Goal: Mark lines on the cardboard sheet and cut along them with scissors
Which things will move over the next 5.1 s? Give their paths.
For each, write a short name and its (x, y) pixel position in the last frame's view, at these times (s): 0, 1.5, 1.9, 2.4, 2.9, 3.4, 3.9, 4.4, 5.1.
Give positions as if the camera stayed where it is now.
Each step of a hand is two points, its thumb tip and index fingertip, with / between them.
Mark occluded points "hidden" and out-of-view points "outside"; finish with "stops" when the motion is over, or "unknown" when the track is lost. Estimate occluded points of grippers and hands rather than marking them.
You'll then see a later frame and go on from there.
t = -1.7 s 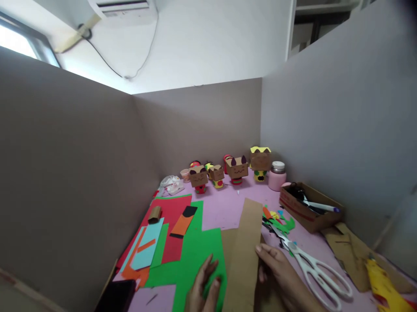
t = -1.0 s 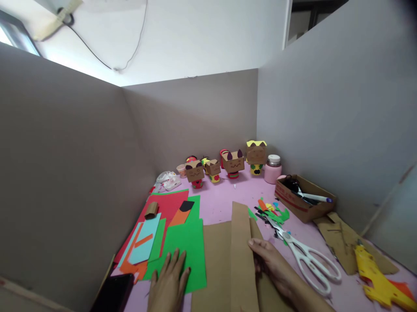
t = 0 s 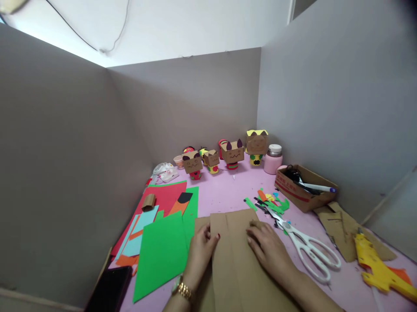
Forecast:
narrow cardboard strip: (223, 262) (224, 265) hidden hidden hidden (228, 275) stops
left hand: (219, 233)/(217, 224) (234, 272)/(226, 230) unknown
right hand: (251, 238)/(245, 236) (261, 229)/(253, 222) (258, 235)/(250, 221) (246, 251)/(238, 232) (246, 251)/(238, 232) (246, 252)/(238, 232) (246, 252)/(237, 233) (247, 252)/(237, 233) (242, 267)/(231, 246)

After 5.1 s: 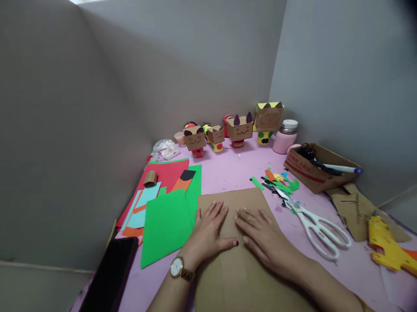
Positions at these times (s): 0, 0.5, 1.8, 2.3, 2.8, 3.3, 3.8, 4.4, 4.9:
left hand: (236, 245)/(228, 207) (208, 216)/(205, 194) (235, 233)/(229, 203) (236, 240)/(228, 203) (237, 236)/(227, 200) unknown
right hand: (245, 241)/(233, 221) (242, 280)/(228, 234) (297, 220)/(289, 218) (297, 277)/(288, 254) (293, 259)/(287, 242) (242, 268)/(234, 227) (246, 283)/(235, 227) unknown

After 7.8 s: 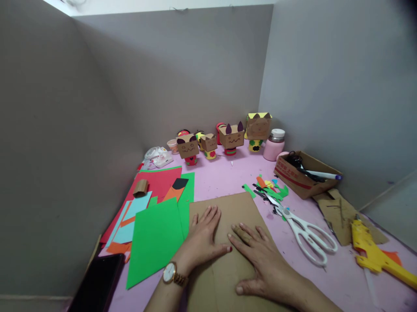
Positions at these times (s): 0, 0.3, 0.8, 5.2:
black-handled scissors: (295, 159) (295, 159) (295, 159) (334, 163)

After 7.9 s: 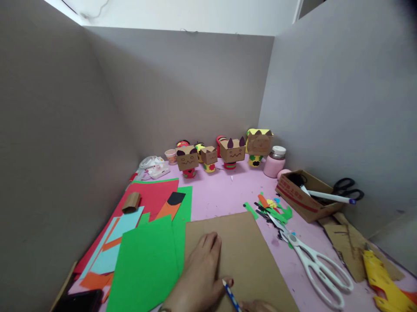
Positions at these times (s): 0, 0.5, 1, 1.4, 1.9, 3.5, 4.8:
narrow cardboard strip: (218, 273) (218, 271) (218, 273) (217, 274) (217, 273) (219, 275) (228, 296)
blue pencil: hidden (257, 229) (246, 227) (244, 226) (241, 231) (259, 283) hidden
left hand: (227, 284)/(220, 238) (232, 290)/(221, 238) (232, 291)/(220, 236) (232, 292)/(220, 238) (233, 293)/(220, 238) (232, 295)/(220, 240) (234, 291)/(221, 239)

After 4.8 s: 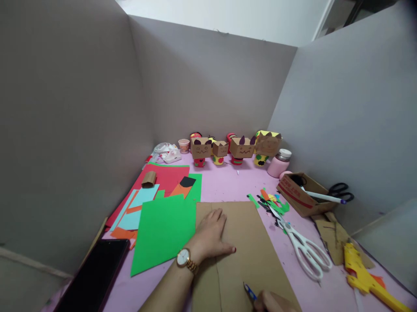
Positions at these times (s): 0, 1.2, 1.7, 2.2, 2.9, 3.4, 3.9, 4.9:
narrow cardboard strip: (229, 258) (230, 262) (231, 263) (230, 261) (220, 250) (212, 272) (216, 273) (172, 235)
left hand: (235, 255)/(226, 217) (236, 252)/(227, 216) (235, 253)/(227, 216) (235, 253)/(226, 216) (223, 250)/(218, 213) (217, 254)/(215, 223) (218, 254)/(203, 220) (170, 220)/(154, 206)

